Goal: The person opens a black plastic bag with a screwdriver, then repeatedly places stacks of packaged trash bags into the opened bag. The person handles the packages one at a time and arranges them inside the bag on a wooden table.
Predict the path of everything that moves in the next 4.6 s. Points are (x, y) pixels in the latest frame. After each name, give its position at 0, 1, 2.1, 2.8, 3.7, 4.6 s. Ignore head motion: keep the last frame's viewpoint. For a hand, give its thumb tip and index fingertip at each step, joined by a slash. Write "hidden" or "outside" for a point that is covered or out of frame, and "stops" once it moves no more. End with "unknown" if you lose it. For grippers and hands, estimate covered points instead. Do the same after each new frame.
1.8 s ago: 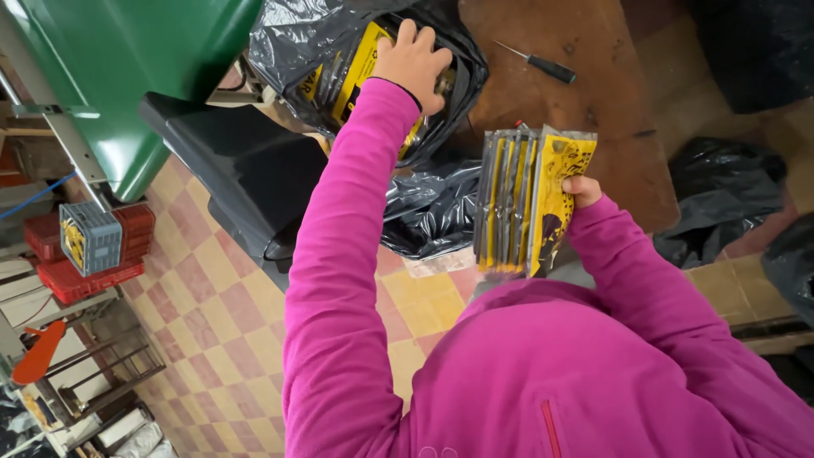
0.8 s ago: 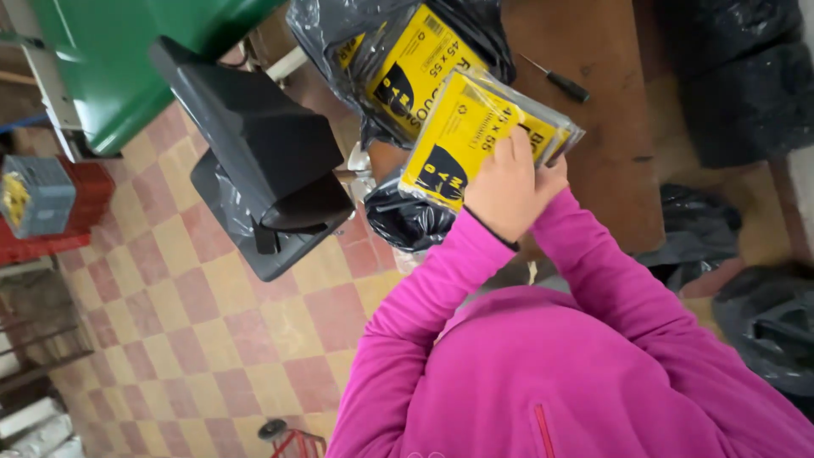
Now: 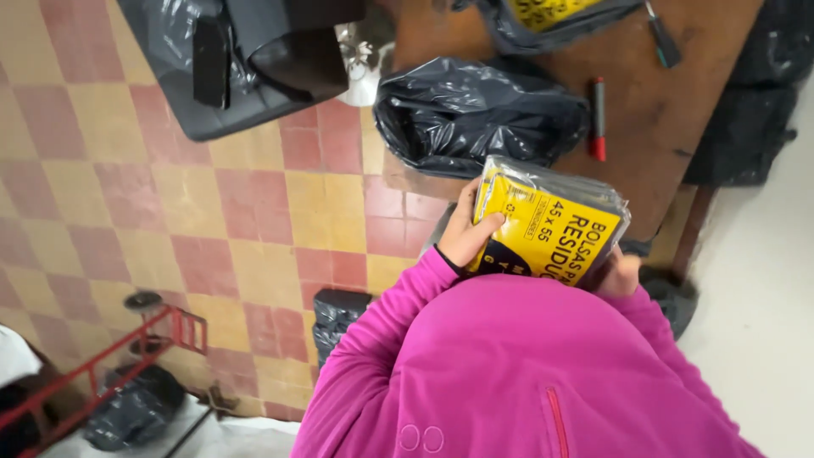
black plastic bag with rolled rim: (481, 117) (466, 135) (497, 148) (480, 150) stops
large black plastic bag of packs: (553, 20) (553, 20) (553, 20) outside outside (522, 45)
stack of yellow trash bag packs: (549, 229) (462, 138) (449, 155) (448, 166) stops
stack of yellow trash bag packs: hidden hidden hidden hidden outside (587, 224)
left hand: (499, 218)/(489, 177) (393, 125)/(372, 96) (479, 197)/(478, 176) outside outside (566, 252)/(565, 187)
right hand: (583, 243)/(563, 204) (475, 131)/(475, 113) (538, 175)/(545, 159) outside outside (600, 179)/(579, 176)

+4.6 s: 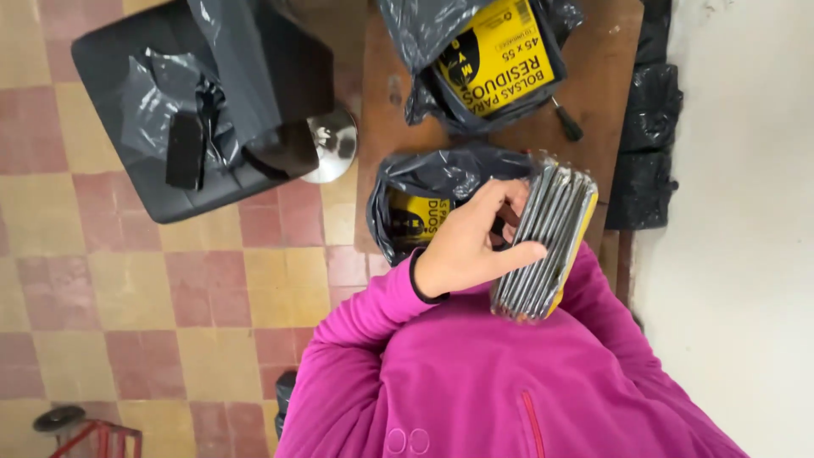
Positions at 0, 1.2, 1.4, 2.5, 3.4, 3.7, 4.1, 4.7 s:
stack of yellow trash bag packs: (544, 242) (560, 243) (558, 251) (562, 246) (549, 243) (550, 241) (547, 240) (548, 233)
left hand: (535, 254)/(525, 204) (522, 253)/(529, 231) (543, 266)/(538, 238) (528, 259)/(554, 226) (526, 252)/(544, 239) (530, 254)/(539, 223) (540, 265)/(539, 245) (543, 268)/(544, 248)
right hand: (546, 211)/(529, 211) (550, 216)/(536, 190) unknown

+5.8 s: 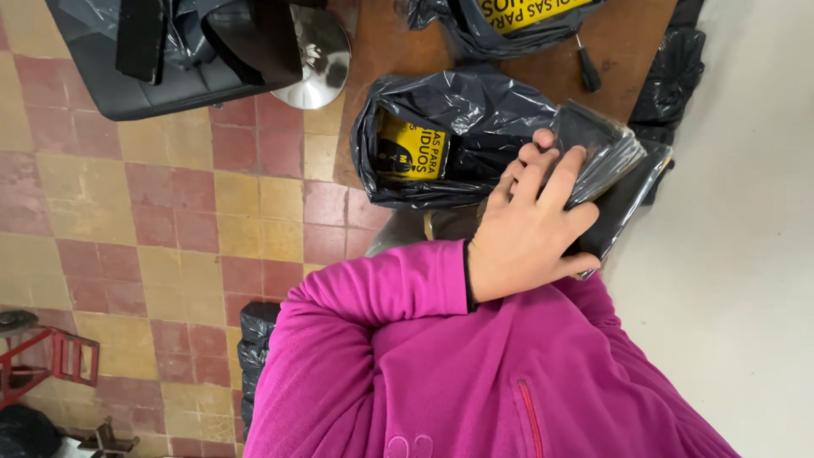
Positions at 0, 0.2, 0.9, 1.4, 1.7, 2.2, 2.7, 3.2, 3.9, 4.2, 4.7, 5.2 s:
black plastic bag with rolled rim: (452, 137) (452, 137) (452, 137) (452, 137) (452, 137) (452, 137) (452, 137) (452, 137) (460, 137) (476, 145) (440, 158) (432, 153)
stack of yellow trash bag packs: (604, 178) (606, 179) (567, 163) (570, 151) (573, 147) (555, 157) (428, 213) (488, 164) (454, 166) (424, 151) stops
single yellow trash bag pack: hidden hidden hidden hidden hidden (527, 188) (423, 226) hidden hidden hidden hidden hidden
left hand: (591, 264)/(584, 218) (599, 271)/(580, 210) outside outside outside (474, 163)/(464, 145) (401, 208)/(386, 180) (462, 169)/(457, 176) (470, 235)/(481, 233) (468, 242)/(476, 239) (443, 187)/(446, 179) (446, 202)/(444, 199)
right hand: (585, 158)/(551, 148) (583, 166)/(545, 151) (588, 183)/(574, 145) (588, 167)/(570, 134) (589, 174)/(574, 135) (541, 181)/(540, 157) (451, 205)/(444, 193) (518, 151)/(507, 156) (481, 153)/(479, 141) (530, 162)/(566, 142) (470, 211)/(454, 210) (449, 205)/(447, 210)

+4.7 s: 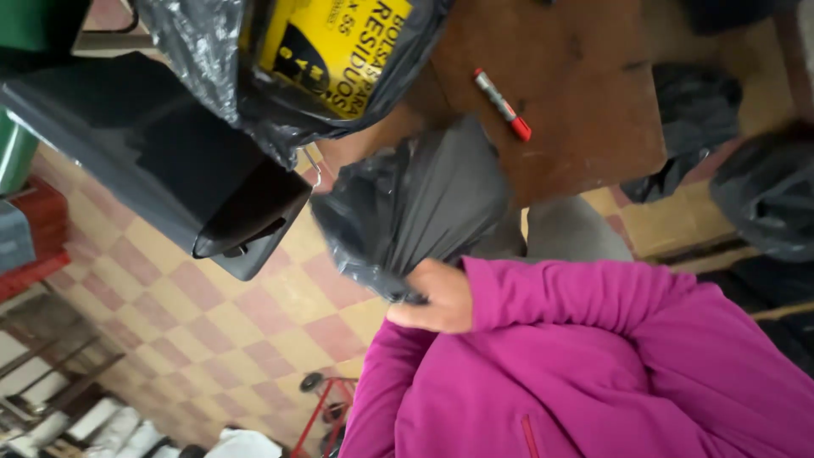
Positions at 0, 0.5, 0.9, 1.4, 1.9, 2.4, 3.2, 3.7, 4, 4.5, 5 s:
black plastic bag with rolled rim: (413, 210) (415, 198) (407, 192) (415, 191) stops
large black plastic bag of packs: (299, 70) (299, 70) (299, 70) (299, 70) (299, 70) (299, 70) outside outside outside outside outside
stack of yellow trash bag packs: hidden hidden (303, 44) (324, 23) (344, 28) (341, 27) outside outside outside outside outside
left hand: (475, 189)/(475, 177) (483, 205)/(482, 200) (463, 209)/(462, 206) (333, 86)/(282, 35) (345, 83)/(323, 92) (339, 90)/(297, 84) (413, 52)/outside (425, 33)/outside (412, 30)/outside (399, 29)/outside (400, 21)/outside
right hand: (397, 315)/(398, 307) (387, 308)/(403, 298) (430, 180)/(440, 166) (338, 14)/outside (345, 8)/outside (367, 38)/outside (426, 50)/outside (429, 43)/outside (422, 64)/(429, 39) (405, 78)/(411, 36) (392, 82)/(395, 36)

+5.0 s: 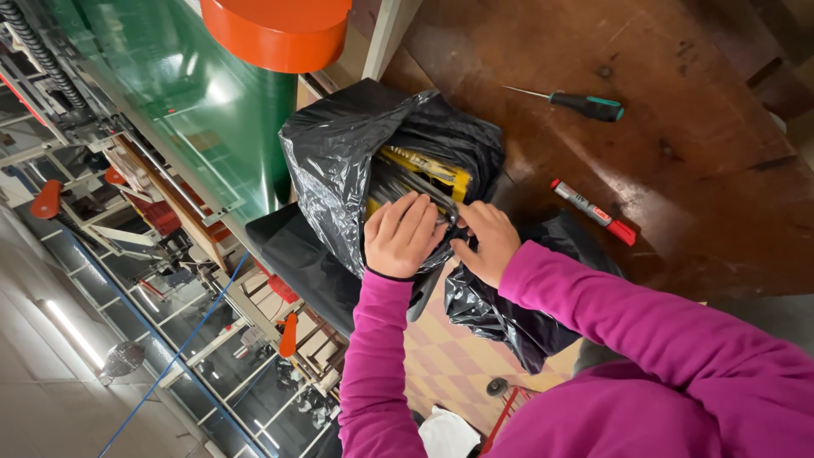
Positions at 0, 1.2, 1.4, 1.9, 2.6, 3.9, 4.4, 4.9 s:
large black plastic bag of packs: (382, 172) (430, 202) stops
stack of yellow trash bag packs: (413, 201) (551, 252) (559, 359) (562, 372) (531, 391) (530, 393) (529, 388) (510, 412)
left hand: (440, 217)/(431, 205) (400, 361)/(412, 321) (458, 426)/(469, 379) outside/(436, 425) outside outside outside/(441, 456) outside
right hand: (454, 244)/(451, 206) (604, 287)/(574, 217) (639, 286)/(597, 248) (633, 281)/(617, 282) (642, 304)/(616, 311) (682, 349)/(634, 328) (667, 359)/(618, 329) (562, 353)/(526, 319)

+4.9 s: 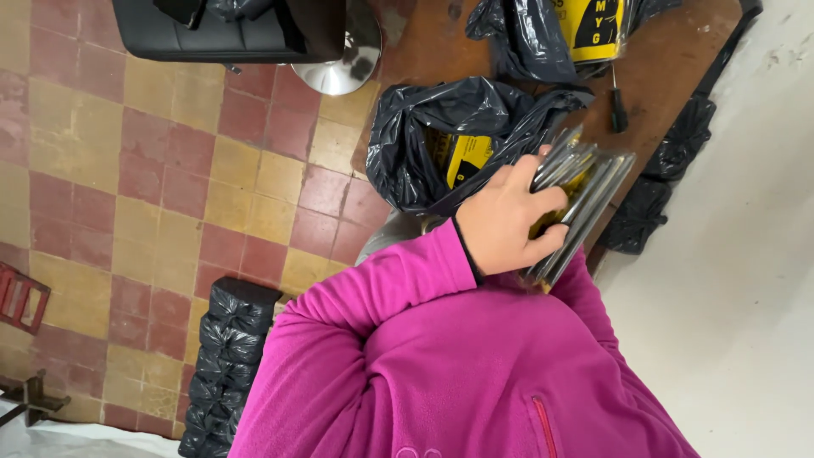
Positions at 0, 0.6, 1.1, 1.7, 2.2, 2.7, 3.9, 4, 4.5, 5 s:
stack of yellow trash bag packs: (575, 210) (568, 200) (566, 199) (546, 176) (550, 227) (540, 222) (545, 193) (545, 195) (546, 187) (559, 185)
single yellow trash bag pack: hidden hidden hidden hidden hidden hidden hidden outside outside (564, 188)
left hand: (556, 230)/(567, 206) (555, 230)/(562, 201) (556, 231)/(563, 200) (541, 210)/(522, 140) (554, 159)/(570, 138) outside outside outside outside (544, 202)/(546, 161)
right hand: (582, 205)/(559, 171) (582, 198)/(567, 154) (586, 204)/(570, 165) (572, 201)/(554, 163) (582, 230)/(561, 203) (573, 231)/(558, 201) (573, 208)/(560, 187) (574, 209)/(562, 186) (572, 205)/(572, 182) (563, 197)/(559, 186)

